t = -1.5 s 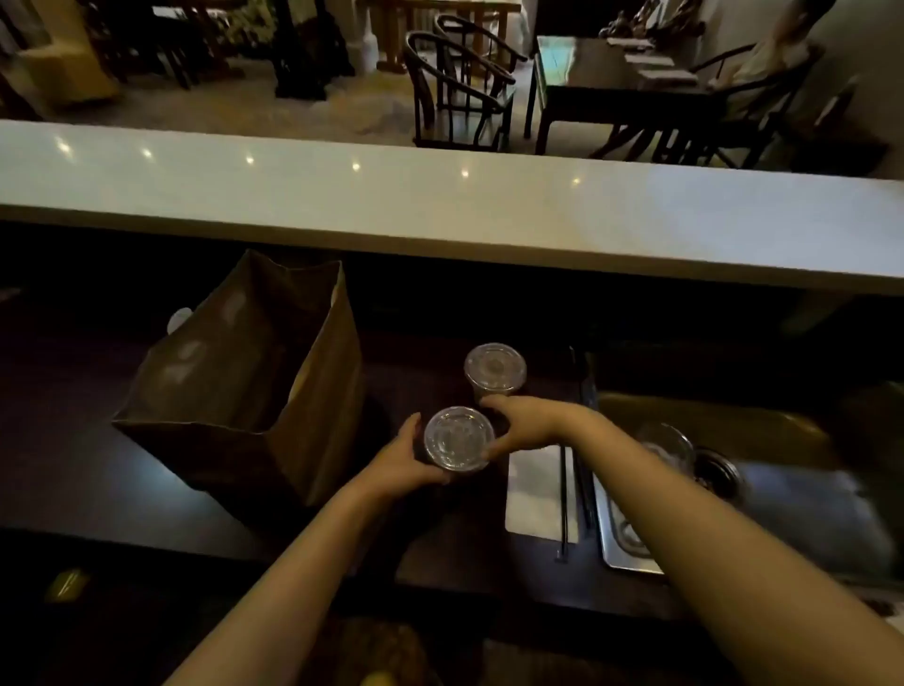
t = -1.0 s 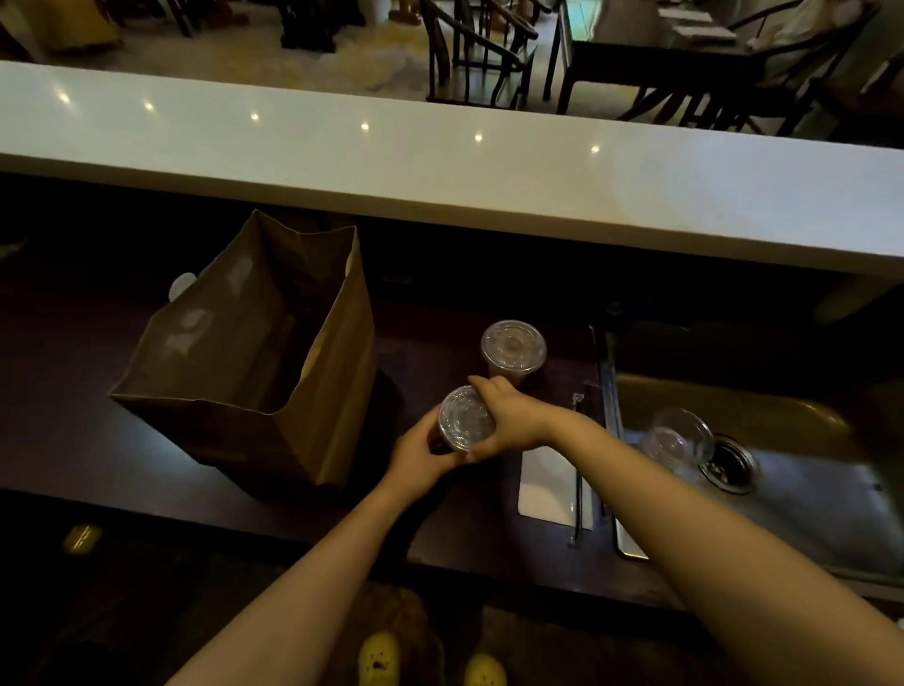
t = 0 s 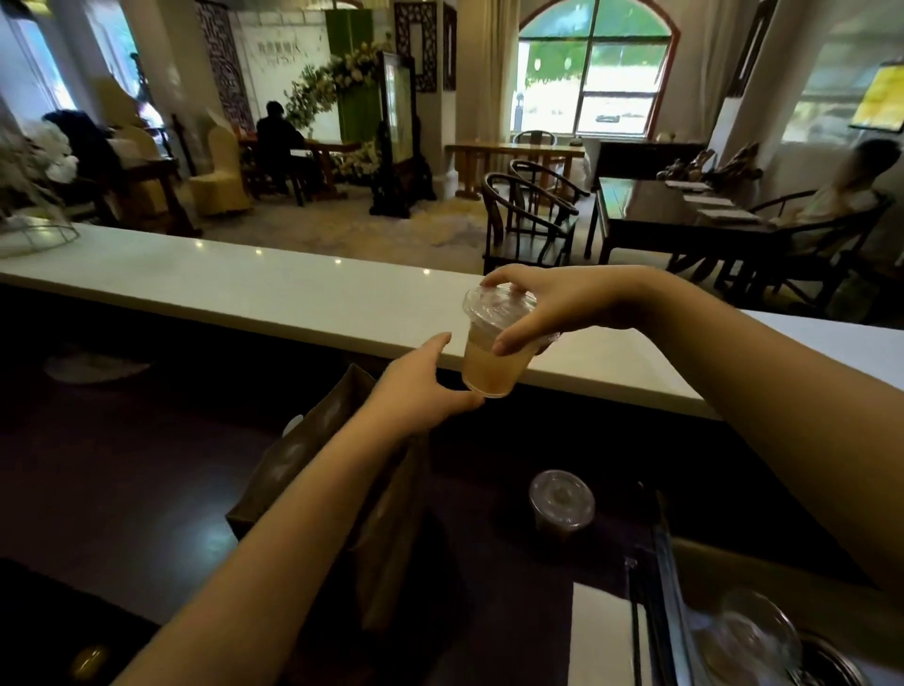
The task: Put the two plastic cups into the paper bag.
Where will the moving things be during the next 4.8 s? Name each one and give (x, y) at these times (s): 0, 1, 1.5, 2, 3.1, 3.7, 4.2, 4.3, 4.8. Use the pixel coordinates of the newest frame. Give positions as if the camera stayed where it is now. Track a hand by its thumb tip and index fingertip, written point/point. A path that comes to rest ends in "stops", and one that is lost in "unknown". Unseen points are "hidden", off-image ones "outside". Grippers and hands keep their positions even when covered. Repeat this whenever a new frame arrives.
lidded plastic cup with drink: (499, 339) (383, 443) (376, 499) (372, 534) (388, 522) stops
lidded plastic cup with drink: (561, 505) (561, 505) (561, 505) (561, 505) (561, 505) (561, 505) (546, 498) (542, 496) (510, 462)
brown paper bag: (346, 502) (334, 511) (361, 527) (376, 519) (385, 520) (368, 532) stops
left hand: (483, 392)/(450, 321) (318, 416)/(316, 420) (320, 443)/(317, 457) (304, 445)/(323, 437) (315, 438)/(320, 443) (325, 439)/(321, 448) (328, 440)/(329, 456) (329, 443)/(329, 462) (319, 462)/(331, 458)
right hand: (492, 339)/(478, 284) (383, 471)/(362, 398) (381, 535)/(365, 451) (368, 574)/(371, 488) (399, 532)/(401, 455) (486, 443)/(469, 424) (548, 533)/(544, 457) (546, 533)/(541, 456) (511, 500)/(490, 420)

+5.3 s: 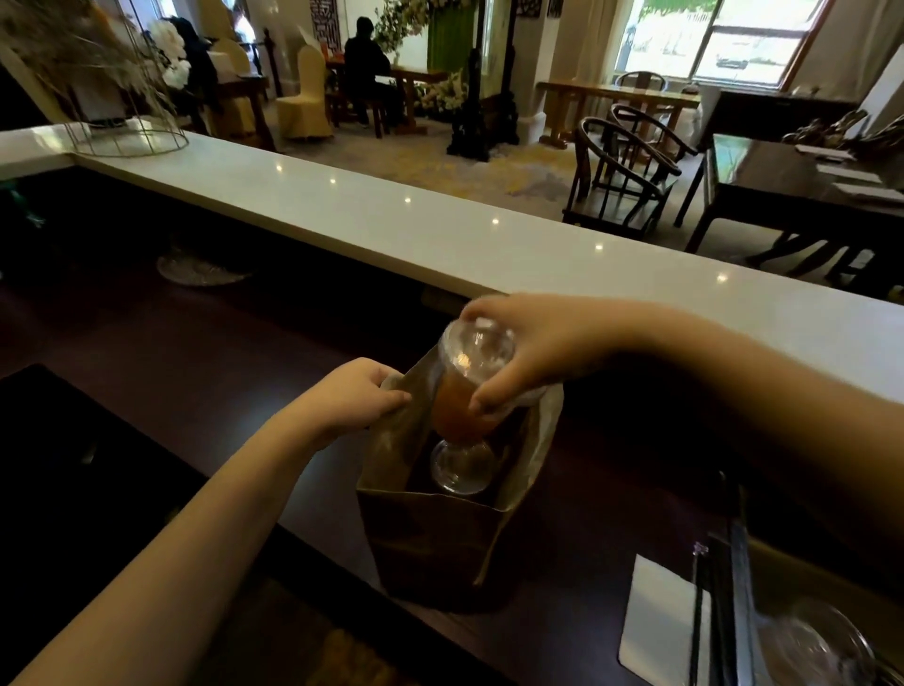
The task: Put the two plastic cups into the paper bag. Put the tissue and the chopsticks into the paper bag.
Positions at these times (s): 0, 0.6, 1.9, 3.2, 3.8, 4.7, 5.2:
lidded plastic cup with drink: (472, 376) (432, 500) (430, 517) (433, 503) stops
brown paper bag: (452, 484) (462, 463) (480, 461) (469, 463) stops
white tissue: (664, 624) (664, 624) (664, 624) (664, 624) (664, 624) (664, 619) (693, 519)
wrapped black chopsticks: (705, 615) (705, 615) (705, 615) (705, 615) (705, 615) (705, 608) (765, 510)
left hand: (410, 393)/(415, 407) (400, 388)/(382, 413) (399, 431)/(433, 414) (423, 417)/(441, 361) (730, 538)/(727, 489) (642, 587)/(652, 586) (680, 492)/(685, 448)
right hand: (468, 402)/(452, 309) (439, 524)/(437, 457) (434, 545)/(432, 473) (455, 488)/(471, 449) (685, 524)/(676, 517) (706, 607)/(706, 609) (732, 486)/(728, 482)

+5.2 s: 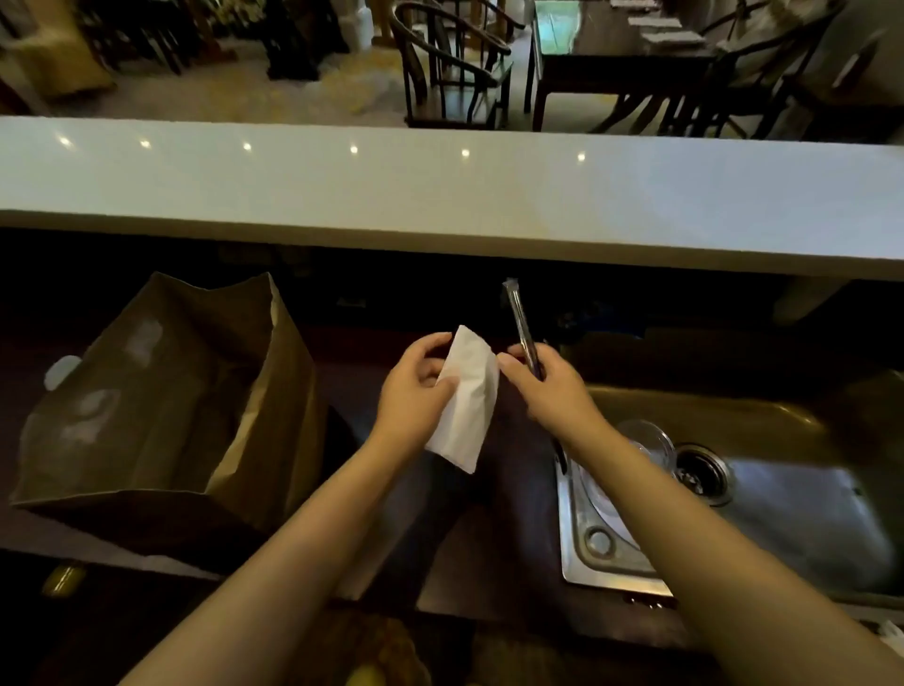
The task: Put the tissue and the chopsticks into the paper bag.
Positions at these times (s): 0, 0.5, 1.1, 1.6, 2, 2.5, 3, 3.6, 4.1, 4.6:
brown paper bag: (184, 424) (184, 424) (180, 449) (198, 443) (200, 427) (202, 431) (140, 429) (140, 429) (144, 427) (141, 420)
white tissue: (465, 399) (277, 258) (184, 376) (243, 431) stops
wrapped black chopsticks: (534, 366) (352, 167) (194, 294) (255, 372) (267, 345) (160, 265) (112, 251) (197, 360) (272, 452) (239, 446)
left hand: (453, 377)/(452, 333) (246, 220)/(231, 164) (77, 361)/(87, 329) (80, 352)/(92, 342) (86, 344)/(96, 334) (96, 345)/(107, 341) (112, 305)/(137, 303) (100, 356)/(94, 297) (76, 363)/(100, 327) (101, 362)/(123, 335)
right hand: (501, 355)/(504, 352) (293, 195)/(302, 191) (162, 322)/(177, 318) (219, 409)/(223, 405) (206, 360)/(241, 369) (144, 239)/(128, 275) (75, 248)/(81, 273) (162, 373)/(163, 372) (258, 465)/(253, 447) (220, 419)/(211, 376)

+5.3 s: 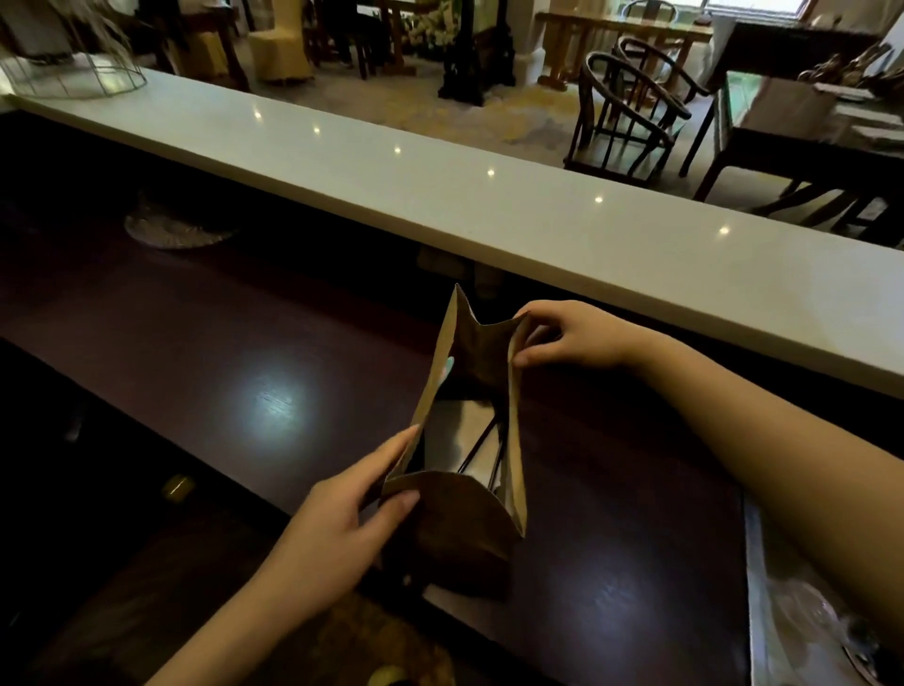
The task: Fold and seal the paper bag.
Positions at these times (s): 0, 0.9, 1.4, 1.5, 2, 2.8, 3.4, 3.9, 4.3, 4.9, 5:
brown paper bag: (463, 455) (489, 442) (486, 444) (486, 446) (502, 440) (510, 442) (538, 443) (529, 454) (529, 449) (532, 455) (534, 459)
left hand: (421, 495)/(428, 418) (494, 513)/(498, 454) (475, 509)/(479, 503) (473, 512)/(491, 507) (508, 550)/(485, 528) (431, 354)/(427, 322) (472, 352)/(467, 337) (490, 376)/(493, 359) (494, 354)/(480, 378) (489, 370)/(488, 381) (479, 355)/(481, 382)
right hand: (514, 358)/(502, 336) (535, 494)/(522, 442) (535, 482)/(524, 452) (535, 479)/(529, 446) (537, 525)/(553, 508) (576, 472)/(554, 456) (631, 392)/(618, 391) (634, 384)/(618, 400) (638, 371)/(624, 407) (630, 378)/(637, 418) (630, 385)/(624, 413)

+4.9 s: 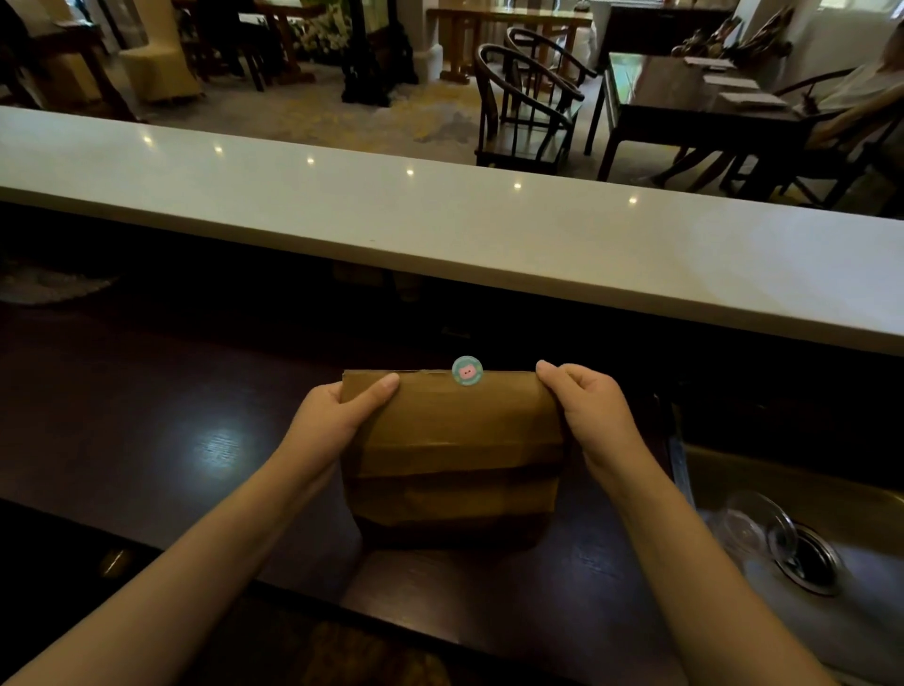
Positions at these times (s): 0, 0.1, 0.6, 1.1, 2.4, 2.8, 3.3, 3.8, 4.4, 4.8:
brown paper bag: (453, 457) (457, 460) (463, 463) (452, 486) (404, 502) (410, 501) (408, 512) (402, 512) (408, 504) (413, 498)
left hand: (399, 380)/(403, 391) (388, 367)/(397, 393) (426, 490)/(415, 372) (428, 469)/(432, 423) (397, 482)/(381, 451) (399, 486)/(385, 462) (413, 474)/(418, 442) (424, 468)/(384, 437) (346, 532)/(322, 520) (374, 523)/(338, 513)
right hand: (538, 362)/(549, 399) (540, 368)/(538, 396) (528, 376)/(522, 398) (501, 470)/(495, 416) (433, 516)/(406, 488) (448, 534)/(411, 500) (445, 481)/(428, 388) (416, 480)/(400, 411) (436, 422)/(419, 399) (445, 402)/(424, 379)

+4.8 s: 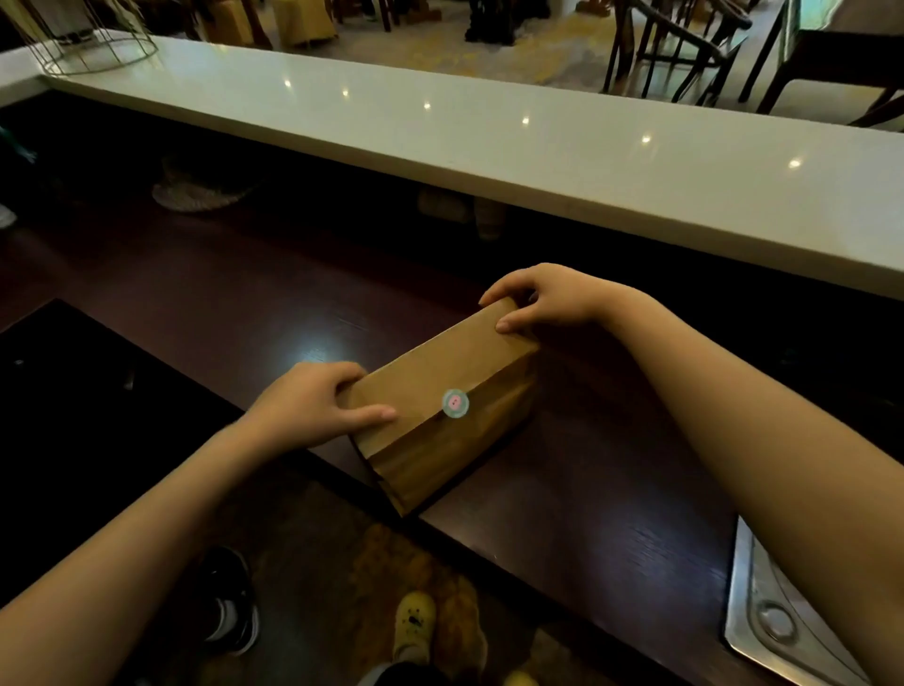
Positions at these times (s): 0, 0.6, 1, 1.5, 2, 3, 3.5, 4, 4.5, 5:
brown paper bag: (445, 405) (429, 418) (452, 379) (463, 401) (459, 407) (467, 399) (465, 397) (465, 396) (460, 400) (468, 404)
left hand: (403, 413)/(376, 401) (445, 377)/(436, 356) (440, 363)/(425, 360) (425, 334)/(446, 301) (463, 359)/(471, 366) (422, 358)/(431, 351) (402, 348)/(414, 337) (389, 355)/(401, 304) (395, 401)/(392, 379) (397, 398)/(401, 378)
right hand: (493, 324)/(477, 300) (470, 379)/(472, 318) (431, 403)/(450, 372) (446, 391)/(473, 390) (485, 369)/(486, 364) (508, 366)/(500, 367) (564, 388)/(556, 386) (551, 389)/(546, 362) (496, 369)/(493, 326) (455, 355)/(452, 347)

